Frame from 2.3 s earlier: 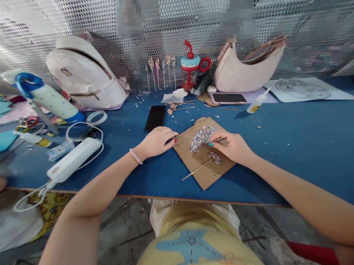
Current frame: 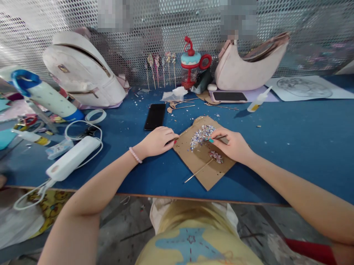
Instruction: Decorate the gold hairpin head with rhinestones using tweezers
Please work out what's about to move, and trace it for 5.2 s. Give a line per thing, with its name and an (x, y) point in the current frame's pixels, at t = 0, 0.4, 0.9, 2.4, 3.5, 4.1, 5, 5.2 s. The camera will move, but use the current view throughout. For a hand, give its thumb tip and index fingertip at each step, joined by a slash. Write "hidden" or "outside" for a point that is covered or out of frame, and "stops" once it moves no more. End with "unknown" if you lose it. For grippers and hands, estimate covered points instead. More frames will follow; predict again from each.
metal tweezers: (215, 139) (214, 146) (216, 140) (217, 137) (229, 123) (227, 125) (235, 116) (233, 117)
right hand: (212, 139)/(211, 139) (210, 147)/(209, 148) (213, 141)/(212, 142) (215, 139)/(213, 139) (228, 124)/(227, 123) (225, 126)/(224, 126) (234, 116)/(233, 117) (233, 119)/(231, 119)

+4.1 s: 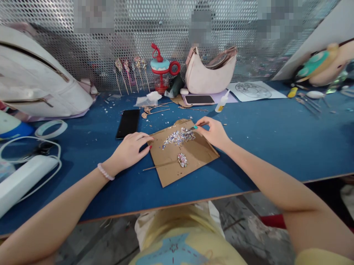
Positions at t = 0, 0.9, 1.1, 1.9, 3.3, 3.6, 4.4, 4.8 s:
metal tweezers: (198, 126) (205, 117) (203, 118) (202, 122) (209, 116) (211, 114) (209, 117) (211, 116)
right hand: (197, 127)/(196, 127) (204, 117)/(203, 118) (203, 120)/(202, 120) (201, 124)/(200, 125) (209, 116)/(208, 116) (211, 115)/(210, 114) (208, 119)/(207, 118) (212, 118)/(210, 117)

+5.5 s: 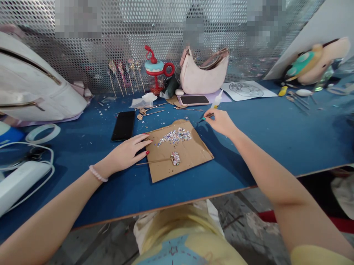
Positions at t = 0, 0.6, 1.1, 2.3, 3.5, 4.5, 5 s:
metal tweezers: (205, 119) (203, 120) (205, 117) (192, 125) (190, 128) (186, 135) (186, 134)
left hand: (149, 152)/(152, 142) (148, 152)/(152, 142) (148, 152)/(152, 142) (150, 165)/(153, 142) (148, 155)/(153, 141) stops
right hand: (206, 119)/(203, 118) (204, 120)/(201, 119) (206, 118)/(203, 116) (191, 126)/(193, 124) (187, 129)/(190, 128) (185, 136)/(183, 136) (184, 134)/(184, 135)

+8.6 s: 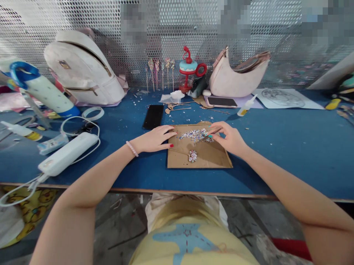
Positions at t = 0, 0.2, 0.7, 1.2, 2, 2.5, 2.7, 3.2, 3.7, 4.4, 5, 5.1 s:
metal tweezers: (211, 135) (210, 135) (211, 134) (211, 134) (212, 135) (212, 135) (212, 136) (211, 141) (204, 146) stops
left hand: (172, 146)/(177, 134) (173, 145)/(177, 134) (172, 146)/(177, 134) (173, 145)/(177, 134) (173, 146)/(177, 134) (173, 147)/(177, 134) (173, 148)/(177, 134) (176, 153)/(181, 138) stops
right hand: (211, 135)/(209, 128) (210, 135)/(210, 129) (211, 134)/(212, 130) (211, 135)/(212, 131) (212, 135)/(213, 134) (212, 136)/(212, 135) (212, 136)/(212, 135) (209, 141)/(210, 141) (203, 146)/(203, 146) stops

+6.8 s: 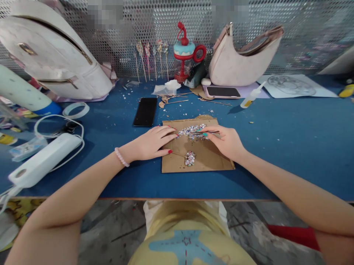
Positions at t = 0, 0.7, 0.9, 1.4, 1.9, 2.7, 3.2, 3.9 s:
metal tweezers: (207, 132) (202, 132) (203, 132) (205, 133) (206, 133) (207, 133) (207, 136) (208, 145)
right hand: (207, 134)/(200, 132) (202, 131)/(196, 132) (202, 131)/(196, 132) (206, 133)/(202, 133) (206, 133)/(202, 132) (207, 132)/(202, 133) (206, 135)/(201, 136) (205, 145)/(203, 148)

